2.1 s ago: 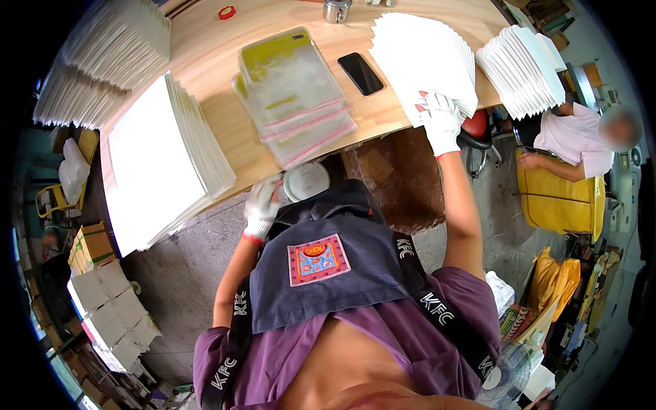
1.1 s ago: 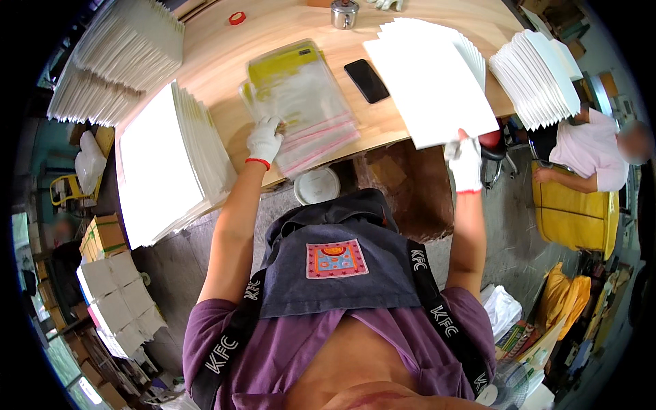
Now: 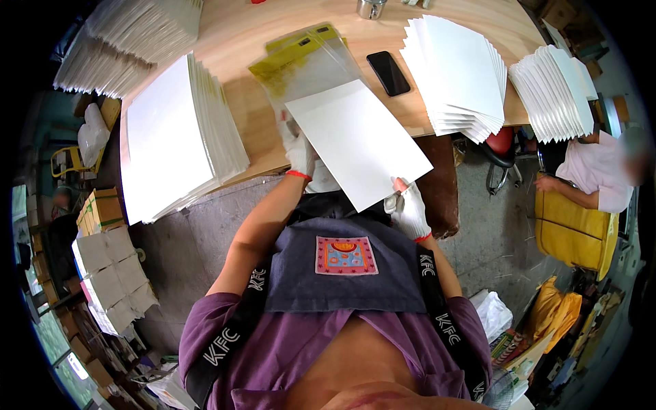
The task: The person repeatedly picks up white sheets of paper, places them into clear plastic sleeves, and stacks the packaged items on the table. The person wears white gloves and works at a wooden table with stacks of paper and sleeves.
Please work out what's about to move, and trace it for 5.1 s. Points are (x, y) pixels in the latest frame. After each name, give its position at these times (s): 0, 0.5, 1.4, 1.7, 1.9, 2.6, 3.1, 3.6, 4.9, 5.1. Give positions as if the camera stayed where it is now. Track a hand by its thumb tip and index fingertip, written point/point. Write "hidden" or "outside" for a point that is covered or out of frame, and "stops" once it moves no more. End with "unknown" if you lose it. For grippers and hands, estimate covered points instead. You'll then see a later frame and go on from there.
white paper sheet: (359, 141) (344, 140) (316, 108) (315, 116) (319, 114) (309, 124) (159, 146) (167, 140) stops
clear plastic sleeve with yellow header: (316, 100) (319, 113) (313, 103) (313, 110) (317, 108) (306, 119) (158, 141) (166, 136) stops
white paper sheet: (459, 67) (459, 67) (459, 67) (459, 67) (459, 67) (459, 67) (459, 67) (457, 67) (397, 126) (368, 170)
left hand: (309, 127)/(298, 114) (332, 159)/(337, 150) (298, 174)/(305, 172) (294, 184)/(296, 179) (288, 187)/(292, 176) (287, 175)/(284, 167) (137, 216)/(130, 204) (243, 211)/(243, 202) (286, 139)/(289, 125) (284, 139)/(288, 127)
right hand: (396, 180)/(395, 178) (378, 174)/(371, 174) (319, 173)/(319, 170) (435, 184)/(436, 183) (408, 198)/(412, 191) (366, 155)/(362, 159) (215, 157)/(226, 170) (424, 108)/(428, 99) (451, 152)/(443, 145) (425, 173)/(412, 166)

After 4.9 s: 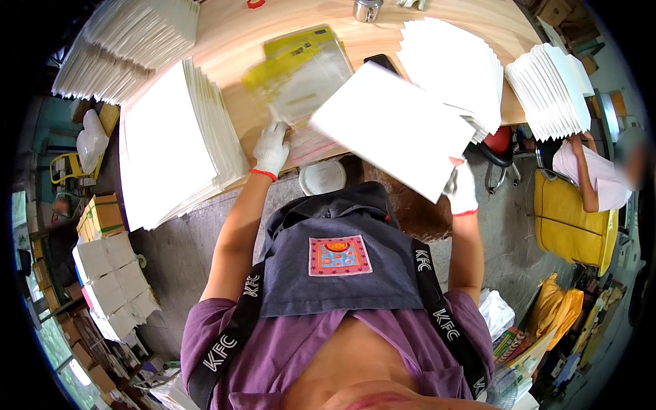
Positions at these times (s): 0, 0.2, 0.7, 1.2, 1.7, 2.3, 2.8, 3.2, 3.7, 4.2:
white paper sheet: (395, 128) (367, 173) (359, 148) (343, 151) (310, 114) (310, 113) (308, 121) (302, 122) (291, 124) (163, 145)
clear plastic sleeve with yellow header: (302, 97) (304, 99) (306, 100) (309, 110) (307, 110) (307, 108) (306, 115) (301, 116) (289, 119) (162, 140)
left hand: (284, 144)/(287, 129) (283, 144)/(286, 131) (280, 134)/(289, 121) (319, 140)/(319, 128) (325, 175)/(332, 171) (293, 182)/(301, 180) (281, 191)/(283, 180) (284, 181)/(282, 176) (265, 181)/(259, 167) (146, 222)/(141, 210)
right hand: (449, 154)/(441, 146) (423, 174)/(410, 168) (404, 183)/(399, 175) (386, 188)/(380, 186) (348, 165)/(338, 162) (309, 179)/(308, 175) (415, 212)/(421, 210) (354, 158)/(358, 152) (351, 154)/(349, 161) (230, 158)/(233, 167)

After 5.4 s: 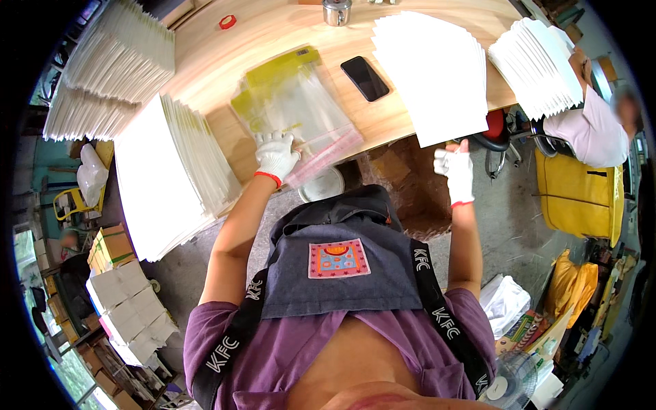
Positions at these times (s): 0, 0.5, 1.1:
white paper sheet: (441, 82) (366, 159) (361, 153)
clear plastic sleeve with yellow header: (294, 111) (286, 118) (285, 122)
left hand: (296, 152)/(289, 137) (278, 146)/(280, 136) (279, 142)/(288, 130)
right hand: (462, 142)/(448, 148) (428, 168)/(418, 160) (402, 183)/(401, 179)

